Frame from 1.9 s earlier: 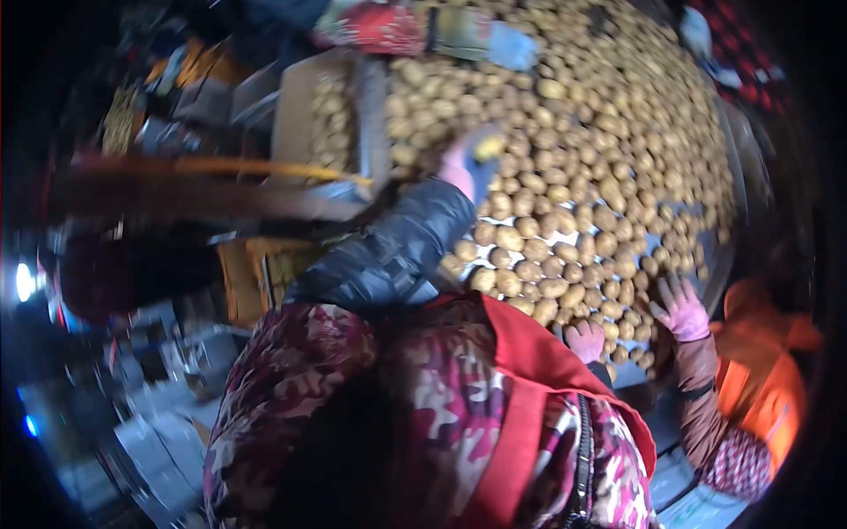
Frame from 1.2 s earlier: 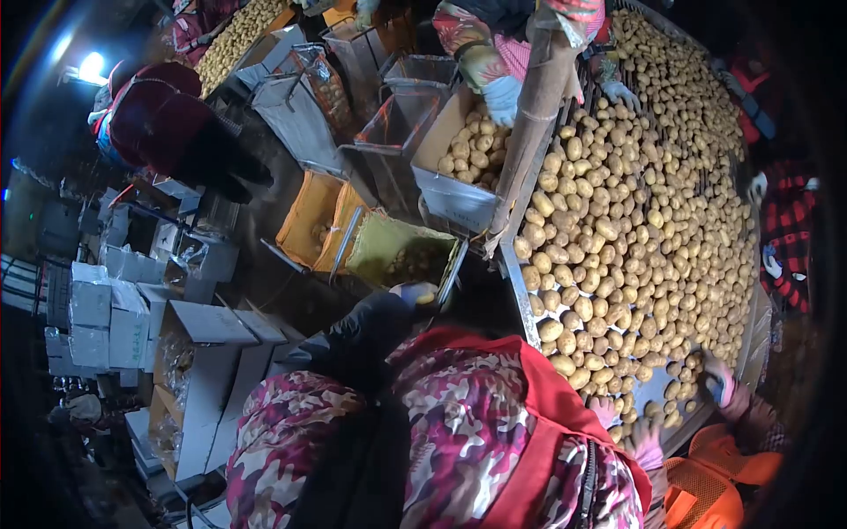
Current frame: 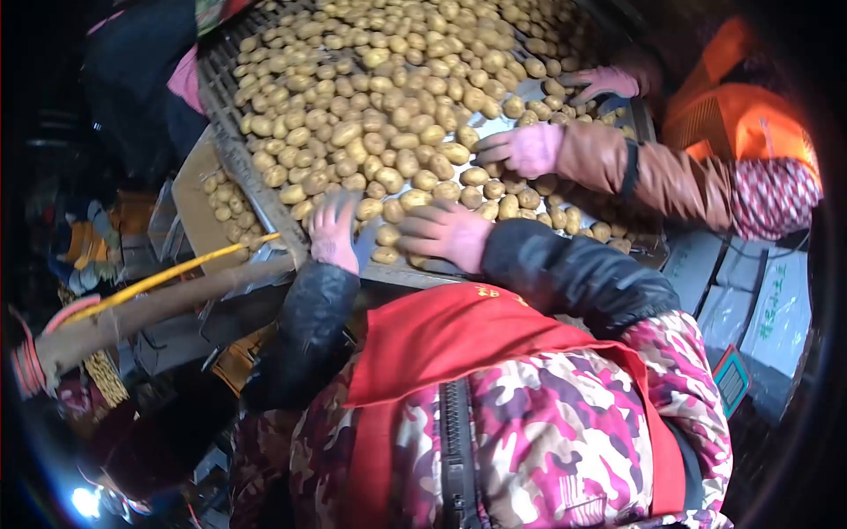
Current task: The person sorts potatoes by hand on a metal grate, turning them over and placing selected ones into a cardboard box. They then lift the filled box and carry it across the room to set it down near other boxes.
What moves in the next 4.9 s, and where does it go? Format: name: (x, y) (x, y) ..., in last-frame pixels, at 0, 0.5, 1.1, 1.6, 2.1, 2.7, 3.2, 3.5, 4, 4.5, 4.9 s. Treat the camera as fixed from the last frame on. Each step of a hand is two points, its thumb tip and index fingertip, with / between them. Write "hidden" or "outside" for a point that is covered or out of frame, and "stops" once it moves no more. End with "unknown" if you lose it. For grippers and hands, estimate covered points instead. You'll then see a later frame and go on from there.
handful of small potatoes: hidden hidden hidden hidden hidden hidden hidden hidden hidden (392, 237) (406, 247)
left hand: (372, 223)/(355, 193) (375, 189)/(354, 152) (449, 120)/(457, 95) (408, 73)/(403, 71) (330, 131)/(347, 127) (322, 244)/(346, 242) (128, 291)/(138, 284) (180, 317)/(187, 306) (388, 219)/(410, 229) (379, 212)/(404, 207) (394, 222)/(417, 224)
right hand: (432, 260)/(406, 238) (471, 142)/(476, 117) (484, 255)/(485, 208) (498, 126)/(498, 117) (500, 109)/(485, 103) (465, 46)/(459, 40) (473, 52)/(465, 44) (462, 57)/(463, 50) (495, 100)/(490, 87) (402, 212)/(393, 196) (480, 174)/(463, 161)

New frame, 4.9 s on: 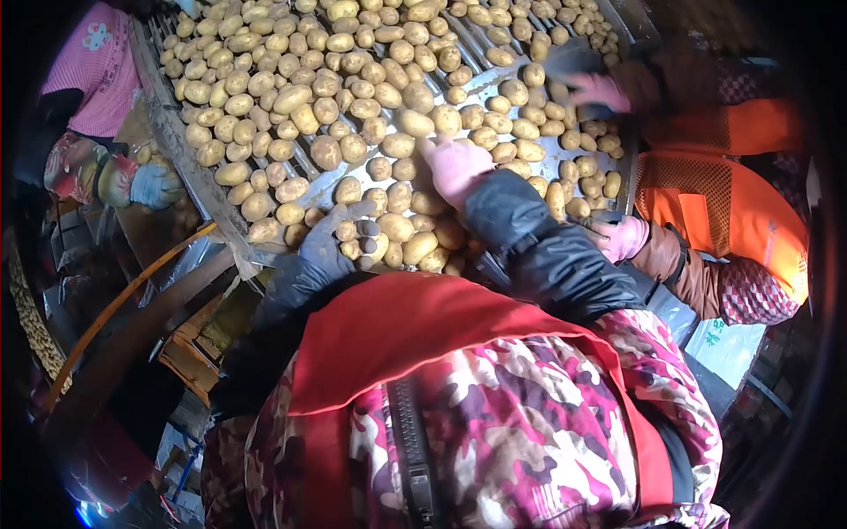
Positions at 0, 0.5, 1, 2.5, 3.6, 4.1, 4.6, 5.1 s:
handful of small potatoes: (355, 239) (360, 236) (355, 240) (259, 330) hidden hidden hidden hidden
large round brownish potato: (326, 152) (326, 152) (326, 152) hidden (345, 212) (332, 215) (322, 214) (337, 223)
left hand: (343, 213)/(368, 212) (341, 210)/(375, 204) (330, 217)/(369, 204) (239, 343)/(254, 324) (325, 230)/(329, 204) (321, 235)/(308, 199) (287, 225)/(306, 198) (300, 229)/(320, 215)
right hand: (443, 162)/(425, 143) (399, 162)/(400, 135) (366, 199)/(367, 176) (390, 208)/(377, 189) (341, 254)/(332, 197) (326, 244)/(330, 198) (350, 203)/(345, 208) (343, 181)/(332, 222)

